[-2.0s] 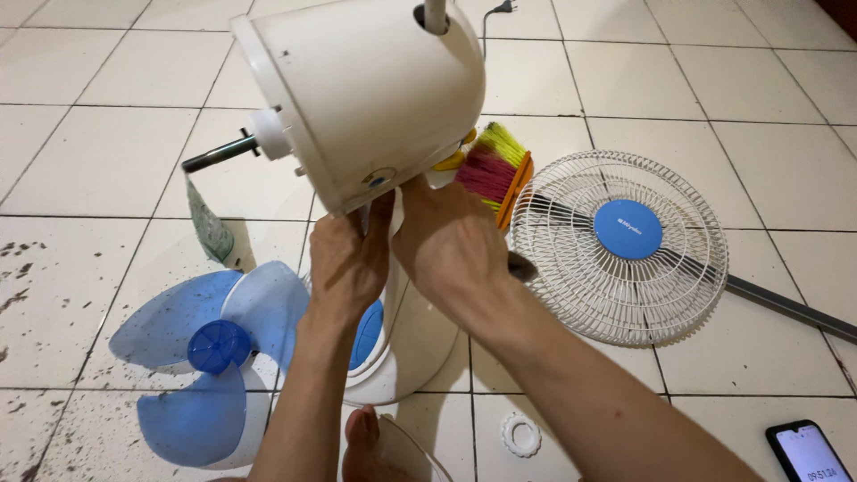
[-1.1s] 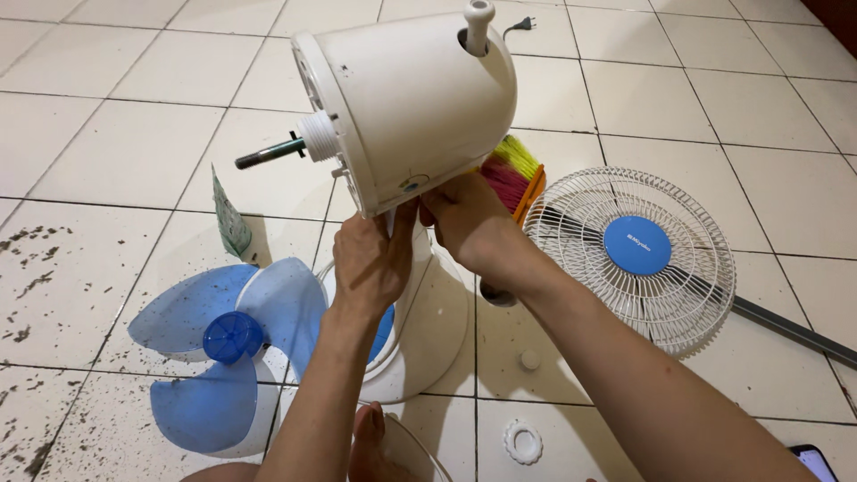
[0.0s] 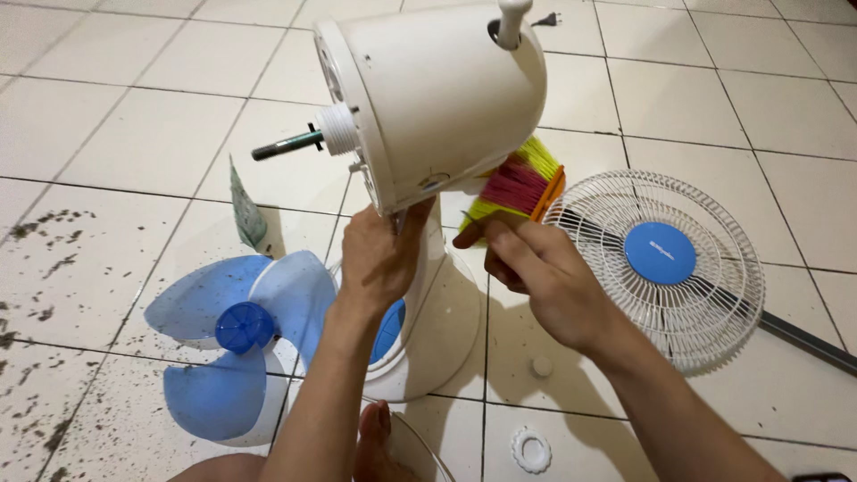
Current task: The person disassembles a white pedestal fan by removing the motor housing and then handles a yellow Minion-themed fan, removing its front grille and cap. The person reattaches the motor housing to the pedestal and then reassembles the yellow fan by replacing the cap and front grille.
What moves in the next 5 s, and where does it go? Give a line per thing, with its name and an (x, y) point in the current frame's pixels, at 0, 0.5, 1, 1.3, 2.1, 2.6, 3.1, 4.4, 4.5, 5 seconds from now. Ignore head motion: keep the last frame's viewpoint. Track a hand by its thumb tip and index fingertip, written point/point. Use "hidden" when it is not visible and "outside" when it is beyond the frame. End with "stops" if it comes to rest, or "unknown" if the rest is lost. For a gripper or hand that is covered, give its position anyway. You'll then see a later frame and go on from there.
metal spoon: (489, 244) (512, 285) (487, 225) (489, 236) (548, 270) (541, 268) hidden hidden (510, 298) (501, 289)
left hand: (425, 194)/(417, 201) (425, 197)/(414, 206) (426, 197)/(417, 206) (425, 196)/(416, 199) (426, 199)/(414, 206) (424, 199)/(417, 202) (421, 199)/(421, 212) (408, 194)/(406, 197) stops
right hand: (490, 227)/(454, 244) (507, 228)/(470, 242) (486, 223)/(462, 217) (462, 210)/(455, 194) (459, 214)/(451, 201) (446, 195)/(447, 195) (441, 185)/(437, 194) (495, 258)/(452, 256) (512, 262)/(465, 249) (548, 262)/(488, 252)

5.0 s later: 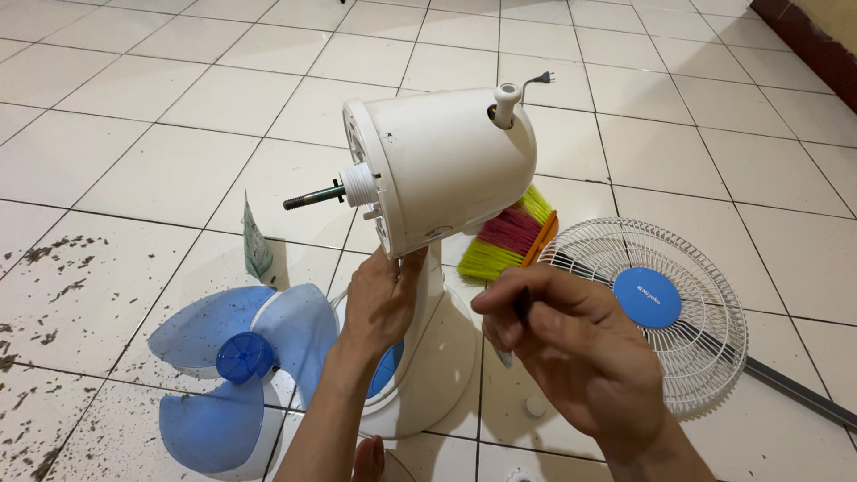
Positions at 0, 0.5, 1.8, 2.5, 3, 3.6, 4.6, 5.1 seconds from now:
white pedestal fan body: (431, 195) (430, 197) (432, 201) (434, 201) (430, 200) (429, 204) (432, 202) (413, 192)
metal spoon: (509, 335) (512, 329) (501, 296) (523, 258) (496, 182) (418, 183) (412, 158) (404, 154)
left hand: (418, 241)/(413, 249) (418, 241)/(413, 245) (420, 251)/(414, 247) (418, 250)/(414, 237) (413, 244)/(412, 233) (418, 248)/(408, 230) (418, 248)/(408, 239) (406, 232)/(340, 121)
right hand: (551, 312)/(496, 300) (583, 311)/(515, 305) (497, 295)/(483, 273) (526, 272)/(517, 258) (514, 219)/(504, 177) (438, 199)/(418, 150) (446, 222)/(426, 148) (442, 250)/(411, 145)

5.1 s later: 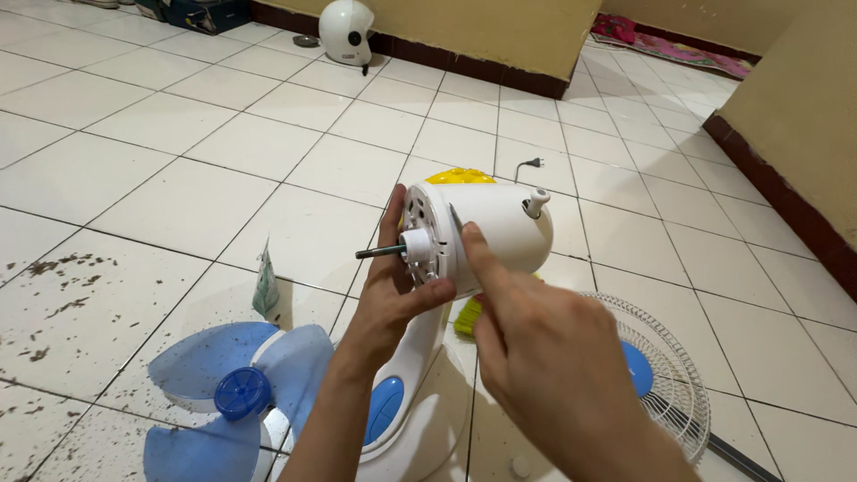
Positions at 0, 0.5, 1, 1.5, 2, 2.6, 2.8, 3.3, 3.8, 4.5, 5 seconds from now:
white pedestal fan body: (455, 261) (466, 267) (467, 272) (470, 271) (471, 273) (474, 268) (470, 268) (473, 265) (473, 261) (446, 280) (431, 284)
metal spoon: (465, 234) (506, 256) (496, 252) (494, 256) (501, 250) (499, 249) (517, 265) (631, 320) (573, 323) (561, 335) (520, 389)
left hand: (451, 295)/(396, 194) (483, 301)/(405, 204) (488, 302)/(405, 206) (489, 302)/(407, 205) (489, 304)/(408, 208) (492, 305)/(409, 209) (492, 307)/(407, 209) (489, 305)/(404, 208) (481, 304)/(401, 202) (467, 346)/(440, 294) (448, 337)/(428, 312)
right hand: (487, 316)/(472, 228) (531, 308)/(501, 251) (528, 301)/(494, 236) (530, 305)/(493, 243) (530, 316)/(494, 245) (532, 302)/(494, 242) (547, 304)/(515, 251) (669, 347)/(615, 299) (592, 335)/(582, 284) (579, 349)/(570, 316) (558, 412)/(527, 374)

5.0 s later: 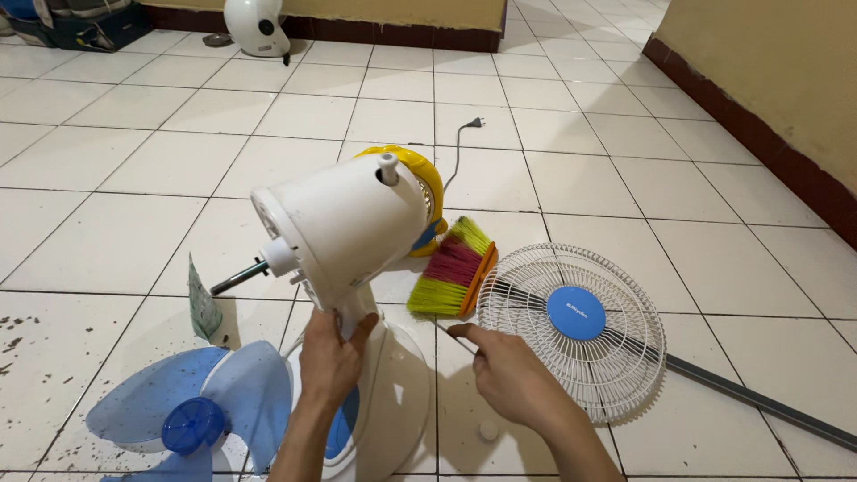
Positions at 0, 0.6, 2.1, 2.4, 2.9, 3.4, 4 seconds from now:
white pedestal fan body: (345, 268) (291, 261) (259, 224) (260, 220) (250, 210) (248, 212) (243, 225)
metal spoon: (469, 348) (479, 387) (497, 392) stops
yellow Minion fan: (418, 201) (418, 201) (282, 206) (275, 218) (171, 393) (201, 416) (346, 424)
small yellow fan cap: hidden (390, 220) hidden hidden hidden (413, 348) (415, 351)
left hand: (371, 317)/(350, 297) (334, 305)/(307, 292) (301, 275)/(263, 251) (301, 276)/(259, 249) (288, 260)/(249, 234) (306, 291)/(277, 265) (362, 361)/(329, 294)
right hand: (487, 365)/(456, 335) (500, 404)/(485, 385) (401, 224)/(386, 181) (426, 214)/(410, 185) (448, 322)/(413, 279) (393, 321)/(361, 287) (414, 365)/(424, 346)

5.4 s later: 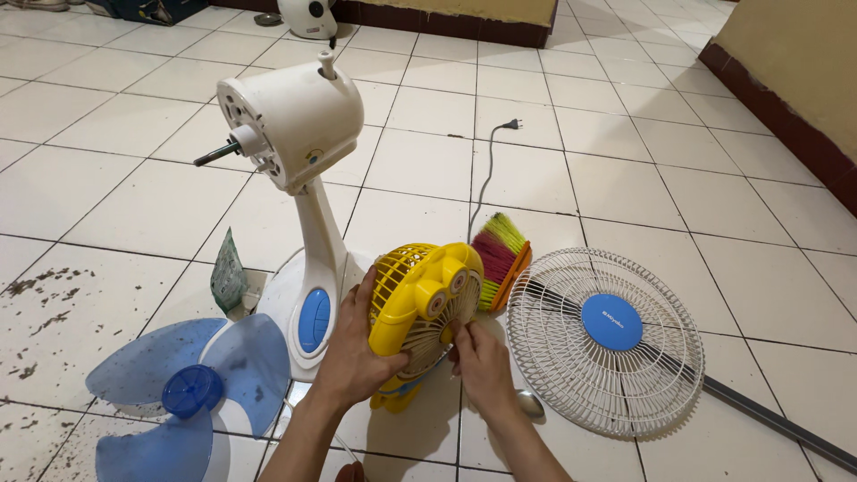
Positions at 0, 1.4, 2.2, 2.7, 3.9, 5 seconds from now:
small yellow fan cap: (449, 333) (450, 332) (451, 329) (451, 331) (451, 465) hidden
left hand: (404, 358)/(369, 265) (406, 357)/(368, 265) (403, 356)/(367, 262) (403, 359)/(366, 266) (406, 360)/(368, 267) (419, 348)/(375, 273)
right hand: (457, 324)/(452, 338) (457, 326)/(462, 322) (449, 338)/(458, 319) (454, 328)/(463, 323) (468, 335)/(456, 334) (453, 351)/(463, 338)

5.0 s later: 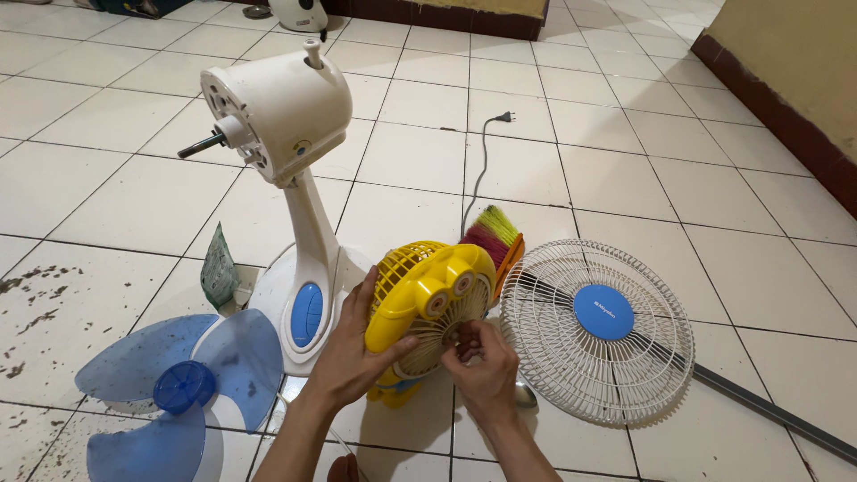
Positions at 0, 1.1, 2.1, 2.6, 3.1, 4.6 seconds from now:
yellow Minion fan: (426, 316) (411, 307) (414, 313) (412, 305) (404, 325) (405, 323)
left hand: (414, 341)/(368, 266) (333, 302)/(357, 305) (351, 314)/(349, 284) (374, 327)/(327, 267) (382, 342)/(340, 279) (379, 343)/(351, 273)
right hand: (449, 345)/(459, 331) (498, 312)/(492, 307) (424, 326)/(441, 306) (436, 318)/(444, 311) (433, 338)/(442, 333) (433, 350)/(442, 335)

